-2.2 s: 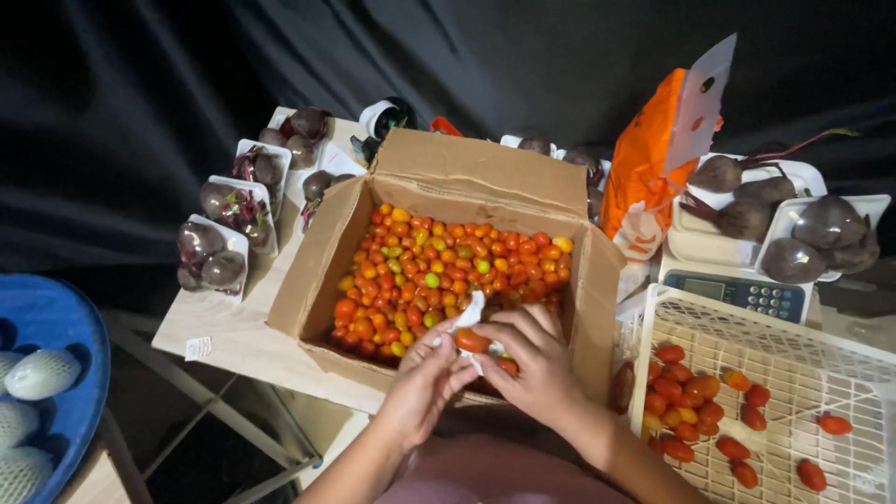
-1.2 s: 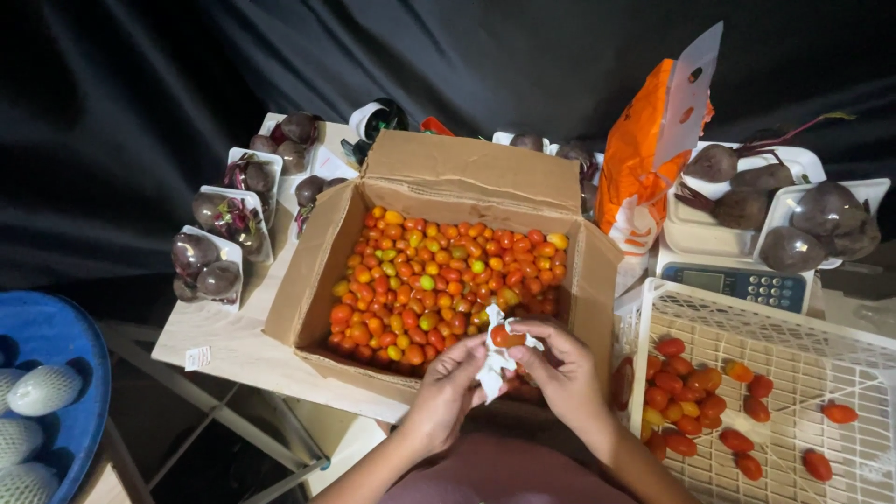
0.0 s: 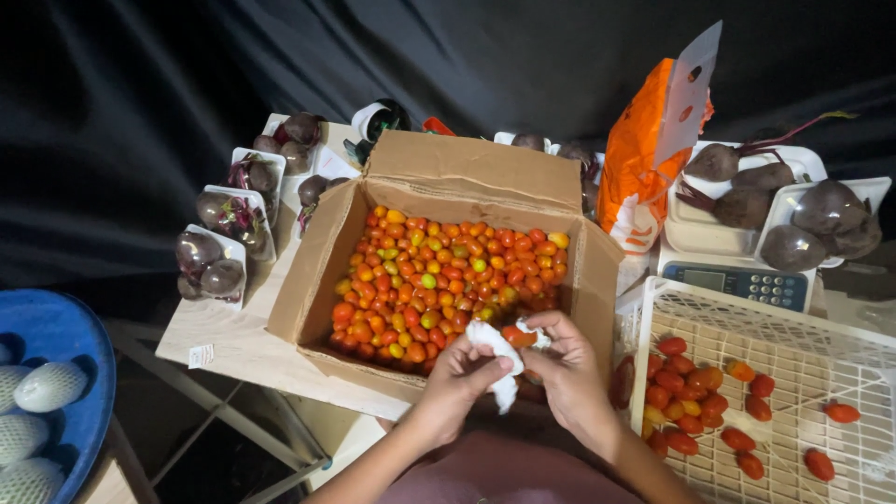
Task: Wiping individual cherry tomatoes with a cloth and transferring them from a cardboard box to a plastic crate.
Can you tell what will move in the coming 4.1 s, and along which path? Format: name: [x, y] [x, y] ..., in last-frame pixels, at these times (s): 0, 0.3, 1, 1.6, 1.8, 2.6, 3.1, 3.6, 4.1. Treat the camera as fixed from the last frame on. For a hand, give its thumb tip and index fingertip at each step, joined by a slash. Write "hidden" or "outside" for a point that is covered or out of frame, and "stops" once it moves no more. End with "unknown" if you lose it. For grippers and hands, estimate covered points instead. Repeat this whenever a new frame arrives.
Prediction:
white wiping cloth: [496, 357] [490, 352] [480, 337] [502, 335] [504, 337] [482, 336] [490, 346] [475, 338] [502, 342]
orange-red cherry tomato: [518, 336] [525, 333] [537, 320] [497, 334] [497, 335] [497, 356] [487, 359] [491, 357] [481, 343]
left hand: [510, 362]/[503, 350] [498, 344]/[500, 346] [476, 326]/[463, 337] [485, 330]/[488, 320] [484, 325]/[489, 323] [485, 337]/[473, 341] [478, 335]/[482, 340] [485, 364]/[473, 348] [476, 342]/[485, 314]
right hand: [515, 353]/[526, 331] [520, 348]/[535, 324] [530, 339]/[549, 313] [500, 352]/[507, 319] [502, 347]/[508, 322] [500, 350]/[506, 338] [483, 355]/[488, 344] [491, 341]/[503, 342] [521, 328]/[525, 334]

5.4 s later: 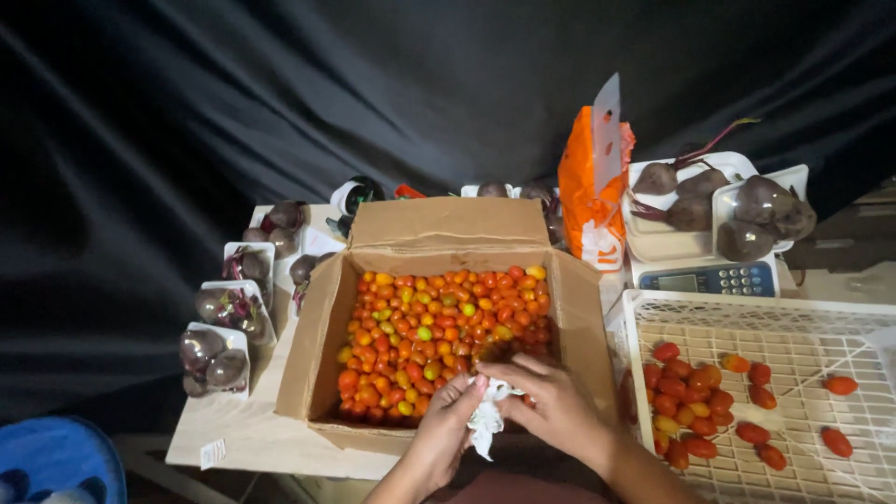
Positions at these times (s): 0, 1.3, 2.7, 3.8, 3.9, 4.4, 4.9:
white wiping cloth: [486, 416] [515, 389] [522, 369] [510, 364] [508, 375] [522, 395] [514, 383]
left hand: [485, 379]/[499, 386] [499, 383]/[492, 368] [505, 380]/[502, 360] [497, 368]/[505, 371] [495, 372]/[502, 375] [502, 387]/[503, 383] [502, 384]/[507, 385]
right hand: [499, 399]/[484, 369] [517, 394]/[508, 372] [524, 367]/[516, 349] [514, 381]/[510, 337] [511, 385]/[498, 356] [521, 369]/[518, 367] [517, 377]/[521, 373]

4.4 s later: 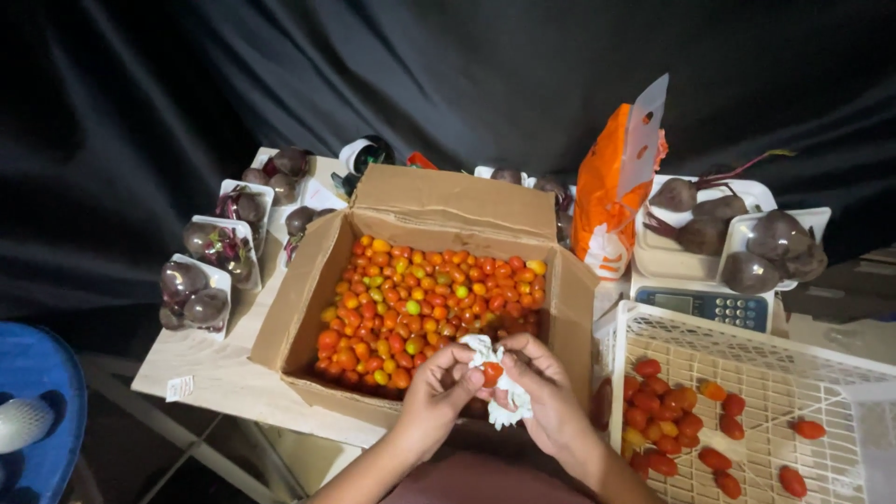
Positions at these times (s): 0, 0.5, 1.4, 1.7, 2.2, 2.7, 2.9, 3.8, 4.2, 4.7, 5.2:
white wiping cloth: [501, 385] [495, 372] [516, 384] [513, 405] [492, 388] [508, 383] [529, 424] [566, 378] [582, 390] [581, 369] [542, 363]
orange-red cherry tomato: [489, 374] [489, 381] [502, 376] [504, 392] hidden hidden hidden hidden hidden hidden hidden
red cherry tomato: hidden hidden hidden hidden hidden hidden hidden hidden hidden [509, 300] [517, 354]
left hand: [484, 373]/[485, 369] [483, 371]/[487, 372] [500, 391]/[495, 364] [496, 403]/[490, 360] [661, 445]/[655, 441] [673, 425]/[675, 409] [590, 358]/[598, 324] [486, 300]/[493, 305] [494, 300]/[500, 301] [506, 300]/[509, 303] [512, 351]/[513, 347]
right hand: [505, 359]/[502, 356] [499, 366]/[503, 363] [517, 365]/[524, 364] [515, 373]/[509, 357] [519, 437]/[510, 431] [539, 417]/[523, 405] [545, 397]/[525, 382] [569, 377]/[555, 360] [587, 389]/[573, 373] [587, 362]/[578, 342] [544, 346]/[531, 337]

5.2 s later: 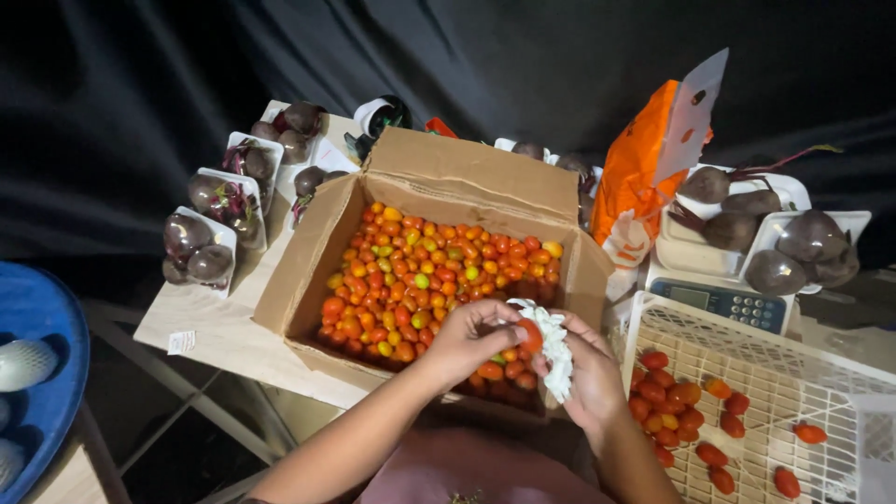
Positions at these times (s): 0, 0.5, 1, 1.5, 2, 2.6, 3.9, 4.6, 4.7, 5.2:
white wiping cloth: [552, 347] [533, 347] [530, 356] [524, 366] [522, 377] [522, 375] [537, 360] [549, 367] stops
red cherry tomato: [528, 336] [524, 335] [539, 337] [517, 346] [522, 366] [515, 368] [521, 357] [528, 365] [525, 358] [527, 356]
left hand: [523, 333]/[524, 329] [526, 342]/[510, 308] [500, 328]/[503, 330] [511, 348]/[521, 322] [508, 347]/[526, 355] [508, 337]/[510, 358] [536, 376]/[531, 369] [520, 369]/[514, 355] [517, 361]/[521, 356] [529, 373]/[524, 346]
right hand: [555, 330]/[542, 320] [543, 336]/[534, 305] [548, 339]/[523, 318] [515, 366]/[519, 333] [533, 342]/[518, 350] [518, 352]/[519, 354] [543, 362]/[531, 347] [548, 366]/[538, 352] [534, 370]/[533, 336] [540, 358]/[528, 344]

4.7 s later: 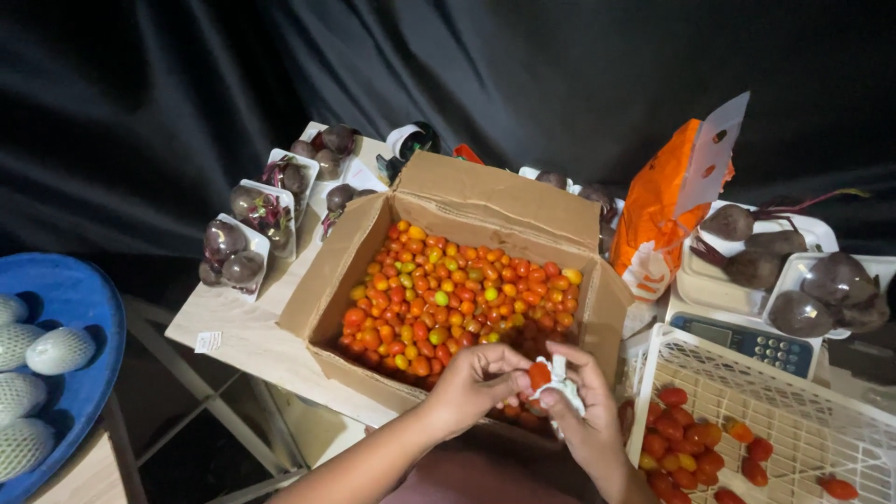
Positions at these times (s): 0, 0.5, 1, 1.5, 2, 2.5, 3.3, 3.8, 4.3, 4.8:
white wiping cloth: [559, 389] [561, 390] [542, 426] [589, 419] [645, 422] [699, 424] [572, 339] [559, 349] [567, 360] [569, 358]
red cherry tomato: [539, 377] [541, 374] [536, 387] [592, 384] hidden hidden hidden hidden hidden hidden
left hand: [531, 379]/[534, 375] [541, 391]/[539, 365] [531, 388]/[537, 371] [542, 402]/[540, 365] [433, 314]/[435, 309] [536, 348]/[552, 337] [532, 337]/[565, 349] [546, 352]/[543, 342] [530, 338]/[523, 307] [535, 344]/[554, 338]
right hand: [547, 389]/[547, 356] [554, 378]/[542, 364] [556, 367]/[529, 404] [614, 385]/[585, 384] [744, 436]/[736, 434] [726, 422]/[708, 400] [575, 348]/[585, 339] [558, 356]/[552, 331] [576, 358]/[564, 332] [574, 359]/[571, 341]

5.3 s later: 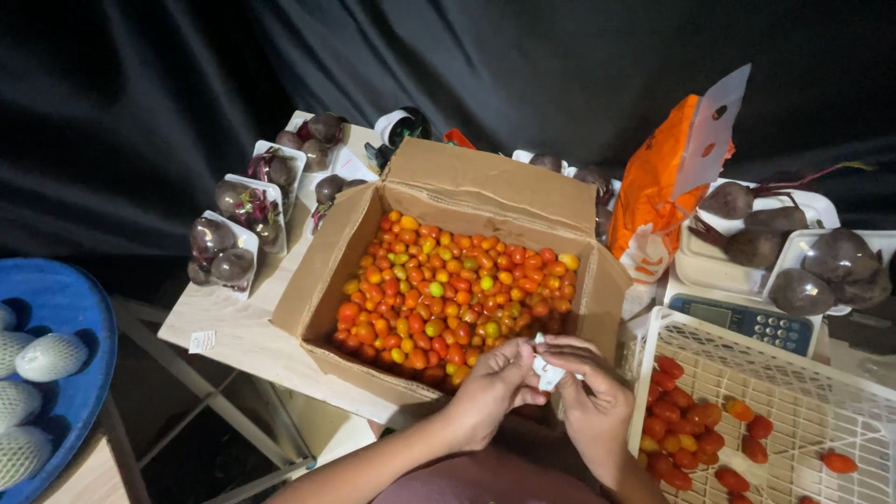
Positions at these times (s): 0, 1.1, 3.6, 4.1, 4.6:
white wiping cloth: [547, 367] [563, 363] hidden hidden [466, 348]
left hand: [530, 345]/[551, 354] [541, 361]/[548, 359] unknown

